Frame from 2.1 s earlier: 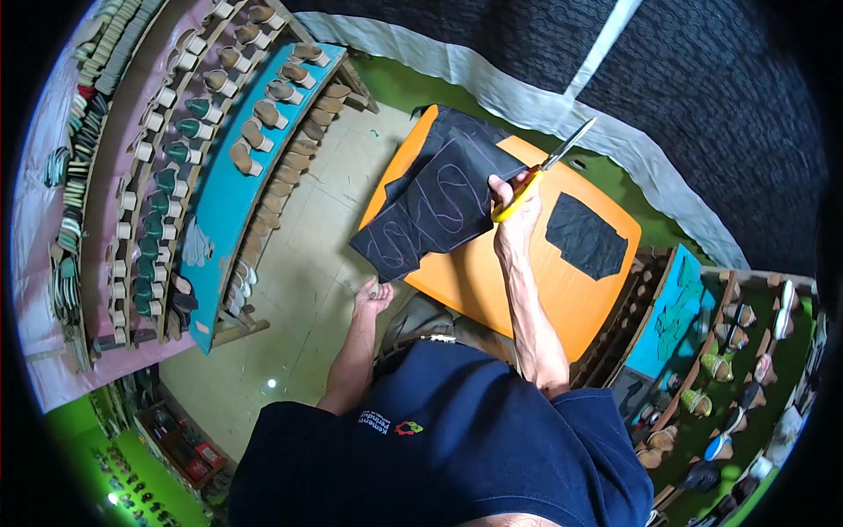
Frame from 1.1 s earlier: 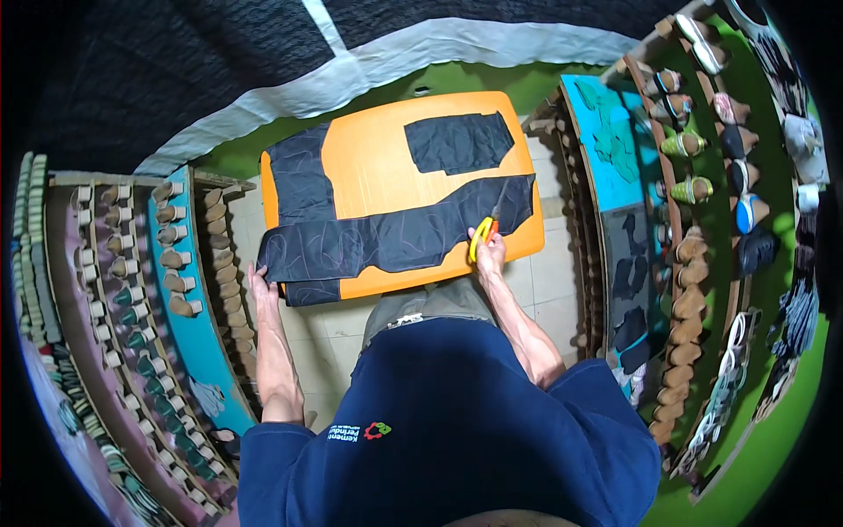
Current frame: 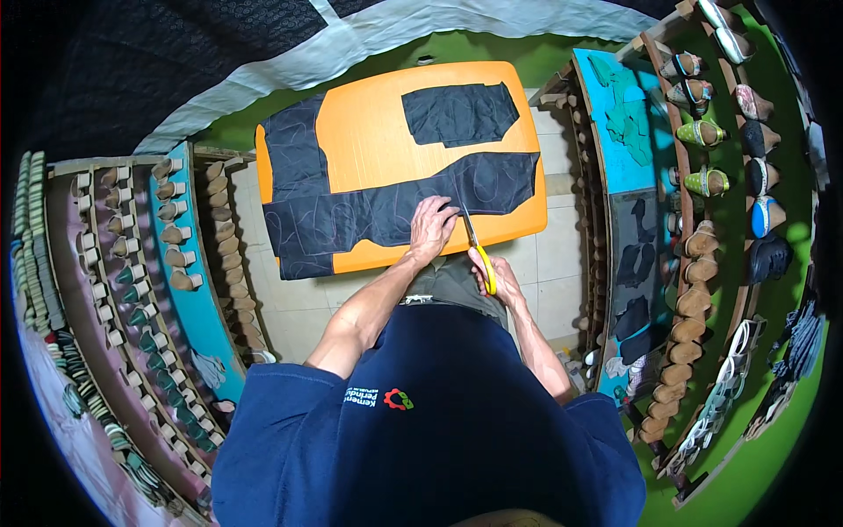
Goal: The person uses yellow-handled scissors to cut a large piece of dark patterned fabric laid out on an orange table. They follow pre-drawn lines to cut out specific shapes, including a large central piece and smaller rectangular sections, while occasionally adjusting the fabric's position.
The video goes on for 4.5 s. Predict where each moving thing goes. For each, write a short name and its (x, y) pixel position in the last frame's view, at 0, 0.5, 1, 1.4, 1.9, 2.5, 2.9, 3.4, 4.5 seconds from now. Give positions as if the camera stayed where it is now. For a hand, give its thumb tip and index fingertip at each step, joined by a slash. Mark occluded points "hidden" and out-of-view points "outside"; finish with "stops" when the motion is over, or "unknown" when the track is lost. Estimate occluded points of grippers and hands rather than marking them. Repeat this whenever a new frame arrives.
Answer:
yellow-handled scissors: (477, 248) (473, 242) (474, 242) (470, 228) (469, 217) (464, 204) (464, 201) (469, 181) (463, 259)
long dark marked fabric strip: (395, 213) (395, 212) (395, 212) (397, 213) (395, 211) (391, 211) (388, 211) (359, 218) (371, 209)
left hand: (455, 220)/(454, 208) (455, 216)/(455, 210) (453, 216)/(455, 210) (454, 219)/(455, 211) (453, 218)/(455, 211) (451, 217)/(451, 209) (449, 216)/(449, 208) (450, 219)/(450, 210) (416, 231)/(415, 209)
right hand: (472, 250)/(478, 273) (462, 244)/(477, 267) (464, 247)/(482, 268) (460, 234)/(476, 255) (459, 222)/(475, 244) (456, 206)/(467, 231) (456, 206)/(470, 228) (447, 198)/(457, 199) (459, 278)/(481, 275)

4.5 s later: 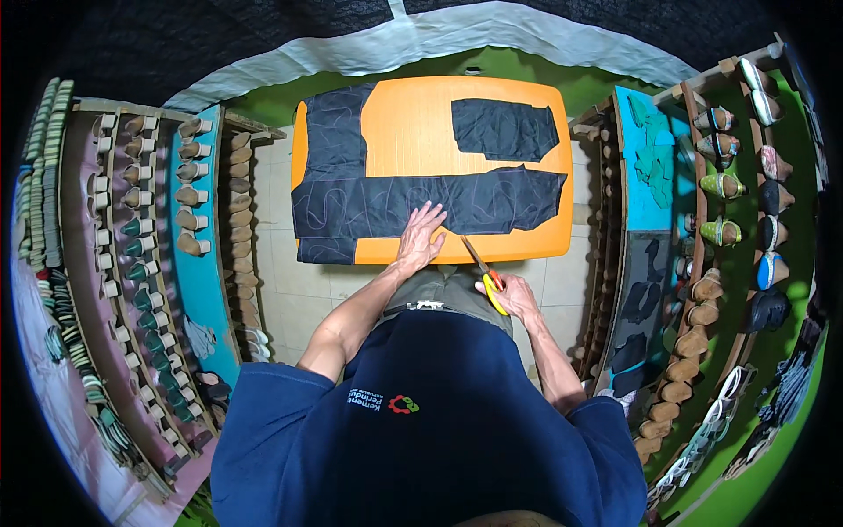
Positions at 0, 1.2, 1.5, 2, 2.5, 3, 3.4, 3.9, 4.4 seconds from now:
yellow-handled scissors: (483, 270) (469, 256) (469, 255) (465, 243) (464, 230) (460, 215) (459, 208) (527, 175) (530, 179)
long dark marked fabric strip: (402, 206) (401, 204) (400, 203) (398, 203) (398, 204) (393, 203) (381, 203) (368, 202) (357, 204)
left hand: (443, 235)/(446, 213) (448, 230)/(449, 225) (448, 229)/(449, 224) (447, 227)/(448, 223) (446, 227)/(447, 221) (444, 226)/(446, 218) (444, 227)/(445, 220) (426, 220)/(425, 216) (411, 212)/(407, 207)
right hand: (478, 288)/(497, 288) (465, 259)/(472, 284) (460, 259)/(473, 284) (457, 249)/(473, 271) (457, 233)/(466, 257) (455, 219)/(462, 244) (447, 209)/(461, 234) (516, 194)/(538, 181) (522, 188)/(533, 184)

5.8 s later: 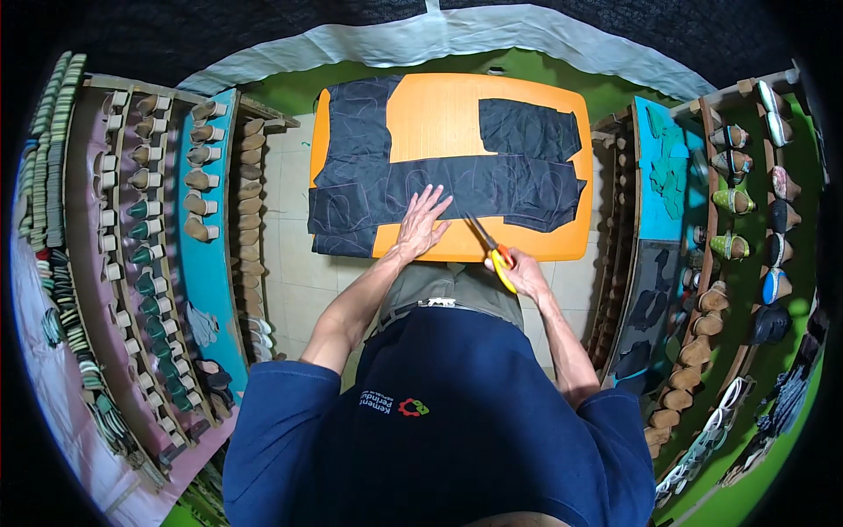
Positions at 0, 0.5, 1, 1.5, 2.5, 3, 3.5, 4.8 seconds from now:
yellow-handled scissors: (494, 252) (472, 244) (468, 242) (468, 239) (461, 214) (463, 208) (461, 196) (580, 184)
long dark marked fabric strip: (421, 186) (418, 187) (416, 187) (417, 186) (415, 188) (411, 188) (386, 193) (385, 193)
rectangular dark fabric piece: hidden hidden hidden hidden hidden hidden (494, 181) (534, 192)
left hand: (448, 224)/(451, 199) (448, 220)/(450, 210) (449, 219)/(450, 215) (449, 219)/(451, 215) (447, 219)/(451, 211) (448, 218)/(448, 209) (448, 219)/(448, 212) (442, 202)/(434, 195)
right hand: (488, 260)/(499, 258) (464, 247)/(469, 269) (459, 245)/(469, 270) (460, 243)/(474, 269) (452, 216)/(459, 243) (453, 210)/(464, 236) (451, 197)/(465, 225) (561, 197)/(581, 194)

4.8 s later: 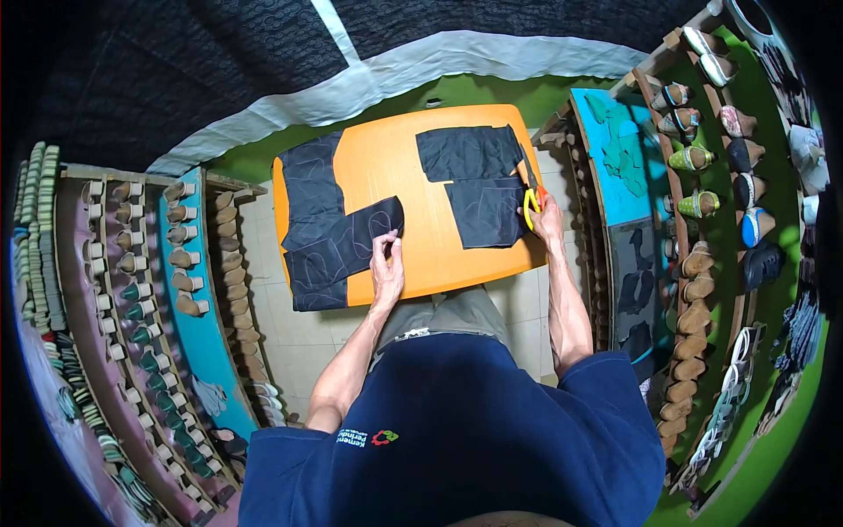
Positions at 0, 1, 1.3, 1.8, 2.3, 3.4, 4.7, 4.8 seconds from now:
yellow-handled scissors: (532, 191) (482, 174) (481, 116) (505, 189) (471, 283) (424, 288) stops
long dark marked fabric strip: (345, 245) (352, 241) (348, 243) (372, 246) (389, 240) (388, 245) stops
rectangular dark fabric piece: (489, 211) (464, 204) (438, 148) (458, 151) stops
left hand: (399, 242)/(391, 237) (433, 225)/(433, 234) (413, 229)/(404, 221) (451, 261)/(426, 235) (399, 268)/(395, 249) (407, 269)/(407, 263) stops
right hand: (516, 209)/(536, 201) (470, 210)/(478, 188) (462, 147)/(473, 134) (491, 202)/(511, 192) (468, 294)/(487, 292) (417, 290)/(433, 313) stops

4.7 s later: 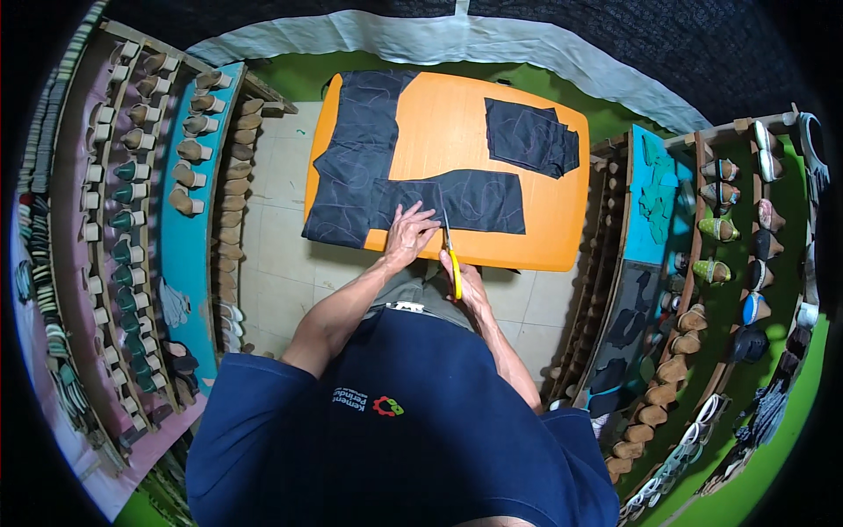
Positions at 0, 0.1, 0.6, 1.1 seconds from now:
yellow-handled scissors: (450, 250) (451, 250) (448, 235) (447, 229)
right hand: (443, 255)/(449, 281) (443, 256)/(452, 281) (441, 239)/(444, 265) (441, 230)/(441, 256)

